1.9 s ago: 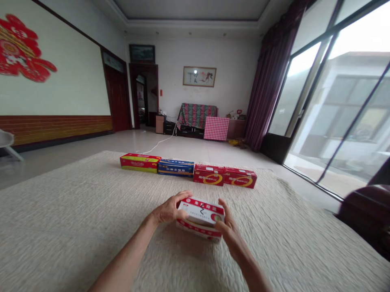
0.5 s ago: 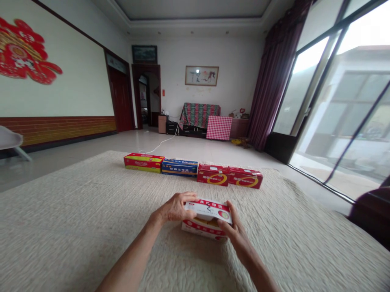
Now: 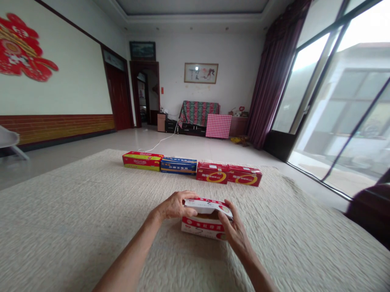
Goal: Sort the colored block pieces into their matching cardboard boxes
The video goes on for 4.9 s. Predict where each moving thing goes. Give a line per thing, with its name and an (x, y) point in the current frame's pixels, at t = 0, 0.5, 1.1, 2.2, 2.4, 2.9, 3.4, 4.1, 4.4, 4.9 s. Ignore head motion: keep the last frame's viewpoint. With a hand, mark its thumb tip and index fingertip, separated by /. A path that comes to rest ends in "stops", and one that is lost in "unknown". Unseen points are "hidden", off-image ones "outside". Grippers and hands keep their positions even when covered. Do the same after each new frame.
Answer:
white and red cardboard box: (205, 219) (206, 217) (205, 217) (201, 218) (202, 218) (202, 216) (205, 208) (207, 201) (204, 195) (206, 200)
bunch of yellow block pieces: hidden (206, 217) (206, 217) (206, 217) (206, 217) (206, 217) (212, 205) (234, 177) stops
left hand: (194, 214)/(200, 198) (193, 192)/(193, 193) (189, 192)/(189, 187) (189, 206)/(188, 190) (177, 202)/(182, 194) (177, 202)/(182, 204) (185, 195)/(190, 195) (190, 189)/(192, 185) (223, 205)/(218, 194) (205, 190)/(205, 188)
right hand: (221, 210)/(224, 200) (225, 209)/(223, 199) (224, 209)/(223, 199) (233, 212)/(231, 209) (231, 212)/(229, 210) (231, 213)/(224, 213) (230, 208)/(223, 207) (229, 200)/(222, 199) stops

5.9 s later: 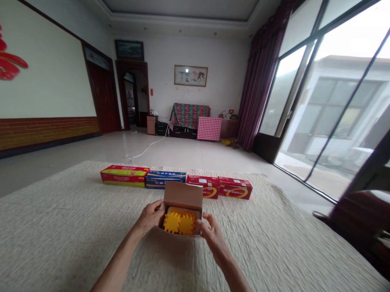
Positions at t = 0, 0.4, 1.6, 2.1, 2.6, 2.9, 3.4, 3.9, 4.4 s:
white and red cardboard box: (182, 213) (164, 210) (175, 210) (174, 208) (169, 209) (169, 208) (169, 203) (172, 205) (177, 207)
bunch of yellow block pieces: (180, 223) hidden (168, 227) hidden hidden hidden hidden (170, 228) (170, 228)
folded white cloth: hidden hidden hidden hidden hidden (171, 239) (168, 234) (160, 250) (160, 250)
right hand: (200, 219)/(202, 218) (182, 211)/(188, 205) (191, 220)/(193, 203) (189, 216)/(189, 206) (184, 214)/(187, 202) (182, 217)/(189, 200) (180, 215)/(185, 199) (189, 208)/(188, 204) (194, 208)/(195, 215)

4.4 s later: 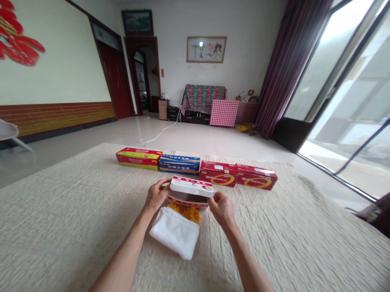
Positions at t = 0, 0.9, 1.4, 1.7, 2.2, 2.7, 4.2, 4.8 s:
folded white cloth: (175, 232) (175, 232) (175, 232) (175, 232) (172, 237) (189, 208) (196, 192) (195, 184)
left hand: (172, 184)/(172, 181) (173, 185)/(175, 183) (174, 186)/(175, 180) (173, 185)/(175, 180) (167, 182)/(168, 177) (171, 195)/(181, 189) (182, 183)/(187, 182) (180, 180)/(185, 177)
right hand: (210, 195)/(210, 202) (208, 194)/(212, 185) (220, 197)/(220, 197) (193, 232)/(196, 221) (190, 234)/(185, 226) (202, 200)/(201, 198) (207, 185)/(206, 182) (211, 189)/(204, 184)

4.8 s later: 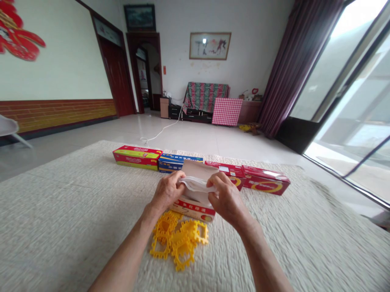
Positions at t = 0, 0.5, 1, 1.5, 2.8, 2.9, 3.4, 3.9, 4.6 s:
white and red cardboard box: (196, 200) (196, 200) (196, 200) (196, 200) (196, 200) (196, 200) (198, 196) (203, 206) (205, 206)
folded white cloth: (197, 188) (197, 185) (196, 188) (195, 182) (188, 190) (190, 191) (196, 197) (198, 206) (195, 205)
left hand: (181, 183)/(186, 180) (181, 182)/(185, 174) (181, 186)/(186, 183) (182, 182)/(185, 180) (174, 190)/(183, 180) (177, 191)/(185, 181) (182, 193)/(189, 183) (185, 195)/(193, 186) (185, 195)/(194, 186)
right hand: (216, 195)/(209, 189) (216, 190)/(211, 185) (212, 202)/(210, 199) (196, 199)/(199, 171) (197, 196)/(191, 184) (198, 198)/(192, 186) (205, 205)/(196, 194) (209, 205)/(201, 203) (203, 210)/(199, 207)

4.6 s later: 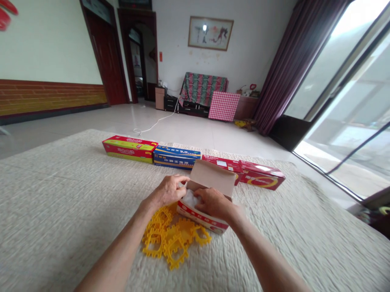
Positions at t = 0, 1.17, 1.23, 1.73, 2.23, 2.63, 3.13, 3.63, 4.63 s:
white and red cardboard box: (205, 202) (207, 202) (207, 202) (207, 202) (207, 202) (223, 202) (215, 210) (214, 210) (212, 215)
folded white cloth: (192, 200) (197, 203) (197, 203) (205, 205) (205, 205) (220, 210) (212, 216) (211, 216) hidden
left hand: (182, 189)/(192, 181) (179, 182)/(180, 175) (179, 181)/(180, 174) (184, 178)/(185, 172) (193, 188)/(190, 173) (201, 190)/(198, 173) (195, 191)/(198, 188) (195, 187)/(197, 169) (194, 194)/(200, 187)
right hand: (200, 205)/(195, 202) (215, 206)/(213, 211) (215, 207)/(212, 212) (268, 204)/(264, 196) unknown

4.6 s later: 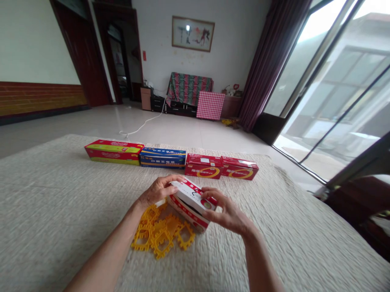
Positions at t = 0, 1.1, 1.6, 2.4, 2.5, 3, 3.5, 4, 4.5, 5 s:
white and red cardboard box: (192, 204) (190, 205) (194, 201) (312, 219) (326, 228) (320, 225) stops
left hand: (177, 189)/(183, 183) (175, 190)/(179, 190) (171, 183)/(170, 177) (194, 234)/(196, 225) (192, 233)/(195, 226) (167, 221)/(173, 219) (169, 214)/(173, 216) (189, 200)/(191, 202) (187, 198)/(191, 199) (187, 199)/(191, 198)
right hand: (205, 212)/(201, 200) (199, 219)/(198, 205) (205, 221)/(206, 200) (313, 230)/(316, 215) (300, 226)/(300, 210) (225, 232)/(222, 227) (228, 233)/(224, 231) (228, 232)/(223, 229) (241, 198)/(238, 190) (242, 171)/(239, 167)

